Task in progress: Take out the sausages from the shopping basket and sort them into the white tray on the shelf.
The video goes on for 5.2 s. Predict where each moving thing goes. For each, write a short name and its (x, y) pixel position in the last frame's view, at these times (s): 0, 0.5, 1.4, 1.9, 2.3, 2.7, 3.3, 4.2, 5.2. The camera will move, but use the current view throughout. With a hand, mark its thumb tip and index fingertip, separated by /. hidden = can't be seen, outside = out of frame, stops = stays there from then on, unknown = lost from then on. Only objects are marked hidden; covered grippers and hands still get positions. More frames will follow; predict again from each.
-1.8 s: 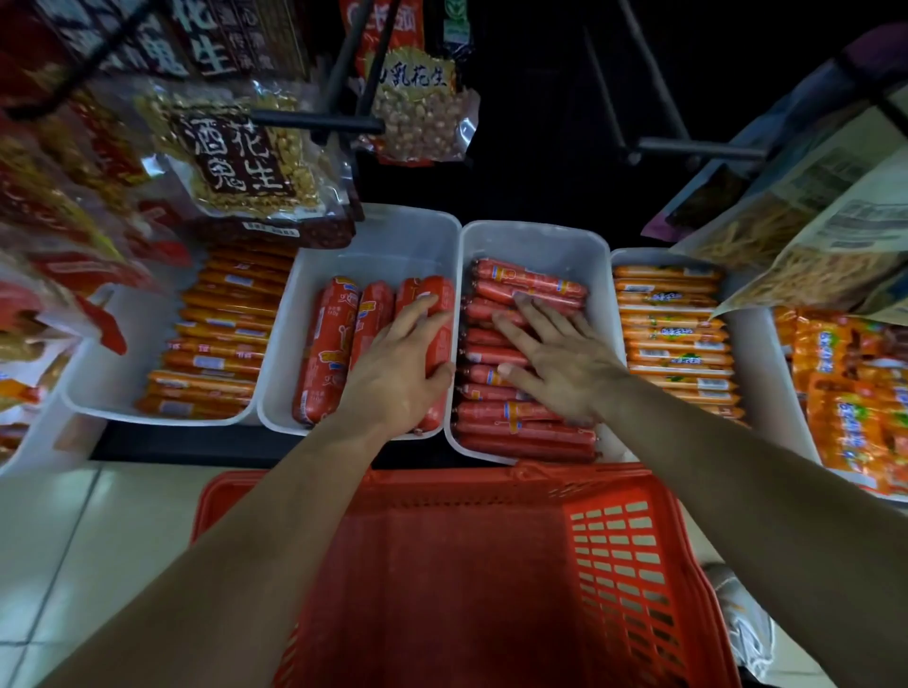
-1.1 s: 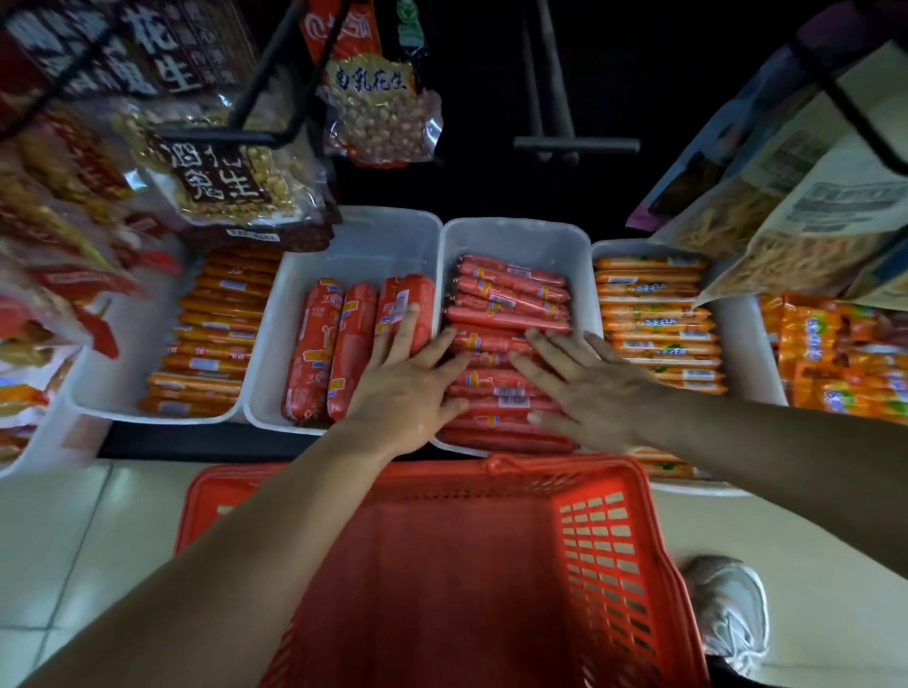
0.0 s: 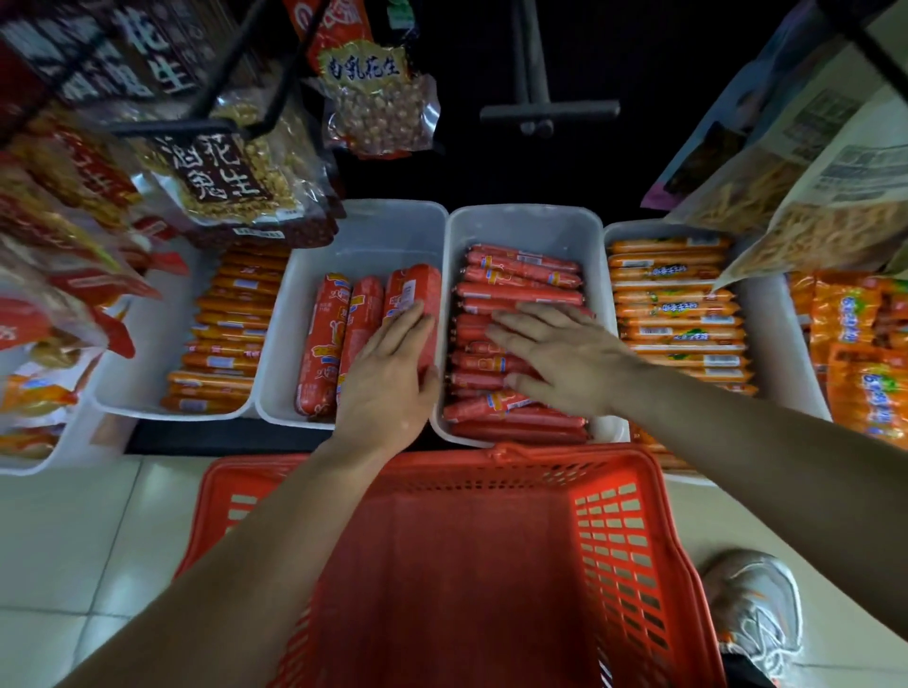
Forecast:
left hand: (433, 363)/(426, 307) (434, 369)/(425, 312) (433, 368)/(424, 311) (431, 369)/(422, 312) (433, 370)/(424, 312) (434, 369)/(423, 311) (489, 282)/(471, 243) (497, 316)/(487, 275) (494, 254)/(488, 234)
right hand: (505, 373)/(487, 320) (477, 397)/(453, 367) (459, 410)/(445, 403) (458, 409)/(452, 375) (455, 408)/(453, 377) (468, 365)/(460, 332) (507, 324)/(523, 264) (538, 267)/(530, 222) (527, 314)/(516, 263)

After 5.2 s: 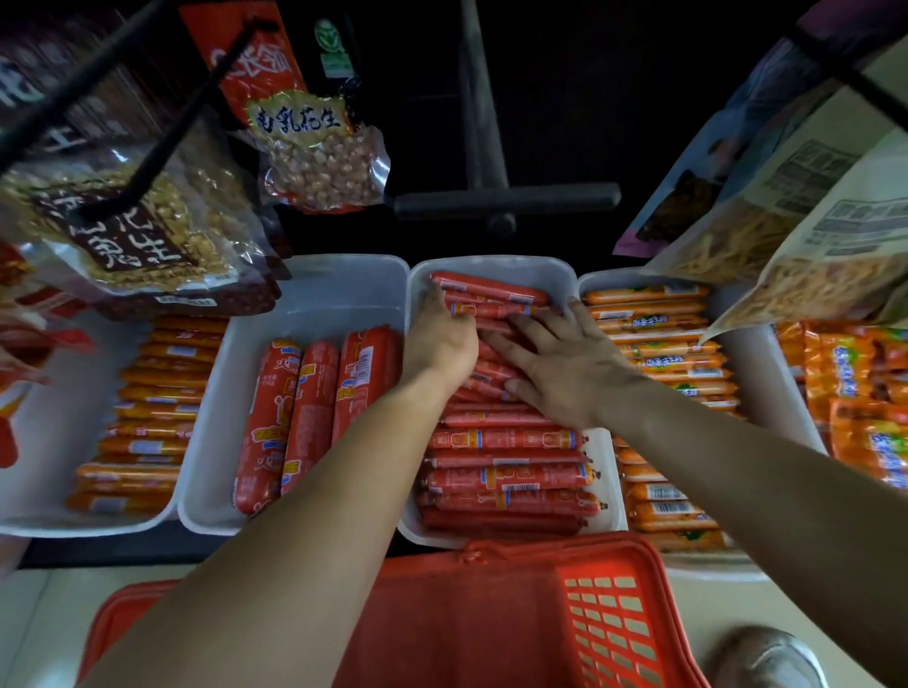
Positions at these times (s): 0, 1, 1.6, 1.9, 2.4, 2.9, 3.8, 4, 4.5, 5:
left hand: (461, 312)/(455, 289) (468, 370)/(455, 332) (462, 456)/(458, 411) (444, 447)/(440, 392) (482, 437)/(466, 397) (462, 410)/(475, 424) (358, 455)/(363, 436) (356, 439)/(370, 429) (486, 349)/(449, 346) (479, 345)/(451, 321)
right hand: (502, 377)/(486, 320) (485, 393)/(478, 329) (497, 416)/(497, 353) (489, 440)/(480, 366) (501, 469)/(480, 389) (496, 464)/(470, 394) (431, 502)/(413, 511) (451, 434)/(429, 389) (486, 455)/(510, 340) (490, 453)/(494, 342)

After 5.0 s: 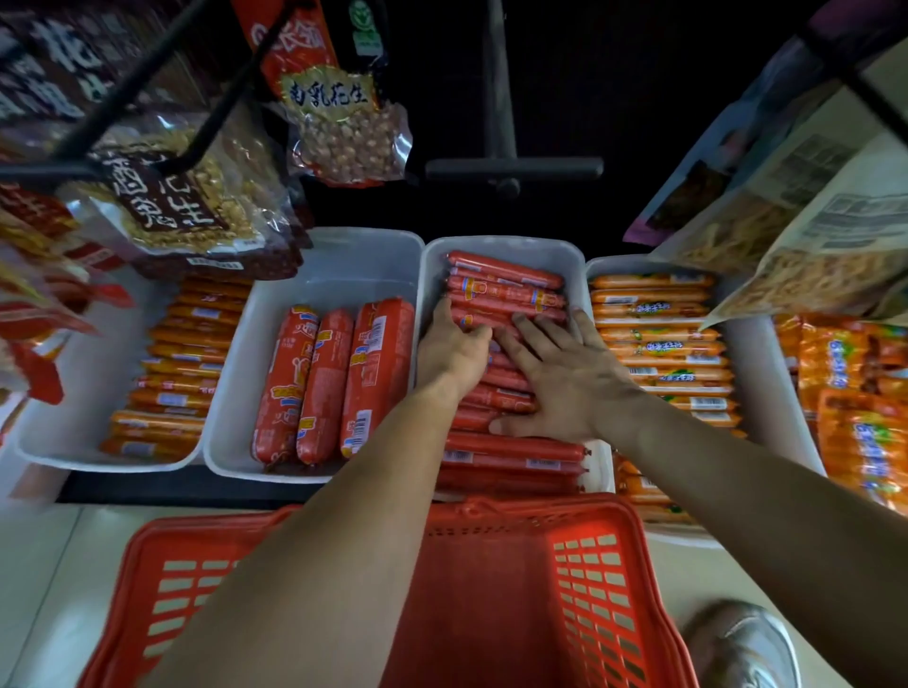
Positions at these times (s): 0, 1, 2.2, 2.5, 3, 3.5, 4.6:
bunch of thin red sausages: (508, 373) (504, 353) stops
thick red sausage: (285, 384) (273, 378) (242, 380) stops
thick red sausage: (325, 387) (317, 383) (291, 388) (290, 382) (284, 385) (278, 386) (293, 394)
thick red sausage: (359, 376) (359, 376) (359, 376) (353, 383) (354, 384) (340, 382) (365, 394)
thick red sausage: (382, 377) (377, 384) (379, 385) (378, 383) (376, 385) (375, 389) (369, 392)
left hand: (486, 322)/(461, 298) (307, 456)/(330, 393) (295, 432)/(312, 386) (322, 422)/(335, 366) (327, 440)/(349, 387) (325, 436)/(344, 382) (237, 399)/(235, 347)
right hand: (491, 421)/(501, 319) (358, 440)/(356, 364) (369, 434)/(357, 362) (368, 435)/(355, 361) (368, 431)/(357, 364) (368, 426)/(366, 376) (243, 331)/(292, 314)

